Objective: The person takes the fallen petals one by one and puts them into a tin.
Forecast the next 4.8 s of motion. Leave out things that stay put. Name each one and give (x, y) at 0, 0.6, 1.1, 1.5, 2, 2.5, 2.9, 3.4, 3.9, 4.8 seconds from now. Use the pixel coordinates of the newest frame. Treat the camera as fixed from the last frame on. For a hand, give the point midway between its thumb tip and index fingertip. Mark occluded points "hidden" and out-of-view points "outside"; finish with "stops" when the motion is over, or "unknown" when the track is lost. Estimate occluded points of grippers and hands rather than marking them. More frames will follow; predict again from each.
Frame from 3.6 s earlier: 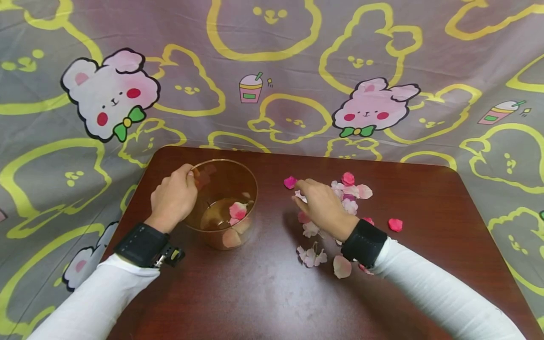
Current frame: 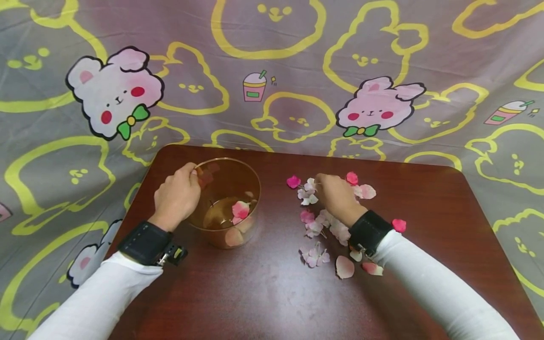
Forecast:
cream white petal: hidden (298, 181) (288, 180) (271, 178) (249, 188) (239, 200) (242, 224) stops
right hand: (303, 185) (289, 186) (278, 186) (266, 184) (246, 193) (236, 202) (228, 202) (231, 199) (250, 200) (280, 216)

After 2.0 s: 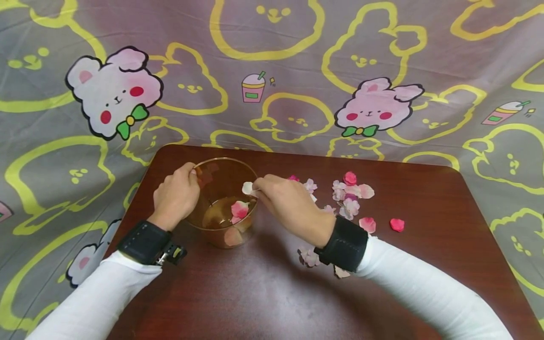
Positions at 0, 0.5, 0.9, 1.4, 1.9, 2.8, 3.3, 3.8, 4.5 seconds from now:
cream white petal: (248, 189) (238, 200) (241, 224) stops
right hand: (245, 193) (235, 202) (227, 202) (231, 199) (249, 200) (279, 216) (288, 221) (296, 231) (300, 243)

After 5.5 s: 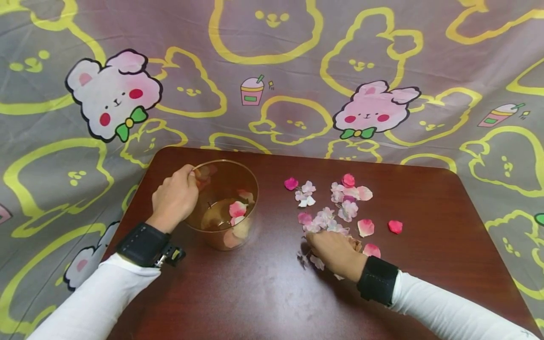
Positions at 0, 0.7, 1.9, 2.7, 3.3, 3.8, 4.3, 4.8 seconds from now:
pale pink blossom sprig: (312, 260) (305, 249) (289, 218) (275, 206) (252, 191) (239, 195) (230, 217) (230, 217)
right hand: (299, 245) (292, 234) (281, 208) (269, 196) (253, 180) (241, 183) (237, 190) (253, 197)

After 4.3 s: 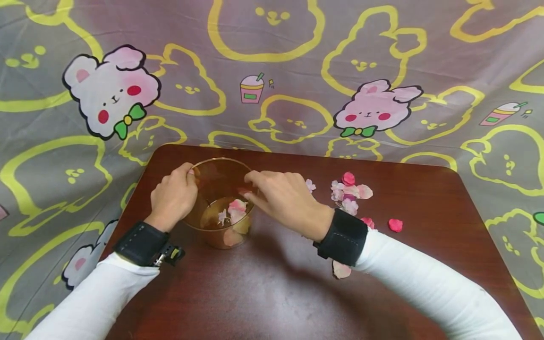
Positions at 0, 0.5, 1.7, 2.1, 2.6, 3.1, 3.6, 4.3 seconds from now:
right hand: (235, 189) (252, 196) (288, 221) (297, 232) (315, 249) (321, 256) (319, 259) (314, 256)

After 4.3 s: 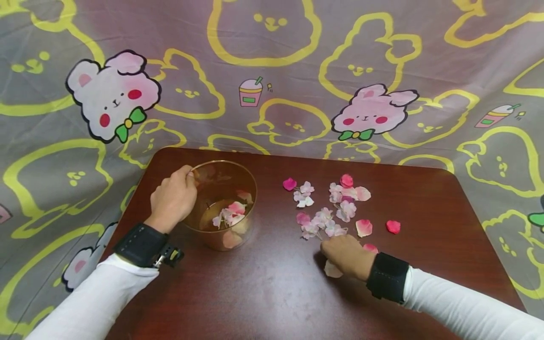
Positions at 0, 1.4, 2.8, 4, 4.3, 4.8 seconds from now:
pale peach petal: (333, 269) (292, 235) (265, 213) (244, 206) (239, 208) (240, 222)
right hand: (313, 258) (284, 231) (258, 210) (239, 202) (234, 204) (234, 205)

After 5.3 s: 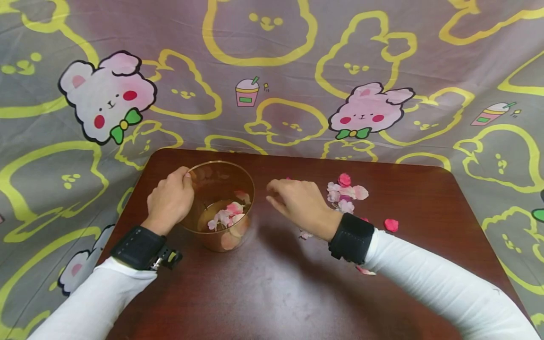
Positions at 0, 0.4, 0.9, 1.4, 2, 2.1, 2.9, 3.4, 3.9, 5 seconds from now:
bright coral-pink petal: (344, 179) (344, 179) (344, 179) (344, 179) (344, 179) (344, 179) (343, 184) (344, 185) (345, 183) (337, 169)
right hand: (257, 196) (276, 191) (298, 182) (325, 175) (332, 181) (332, 184) (332, 193) (333, 192) (335, 189) (327, 171)

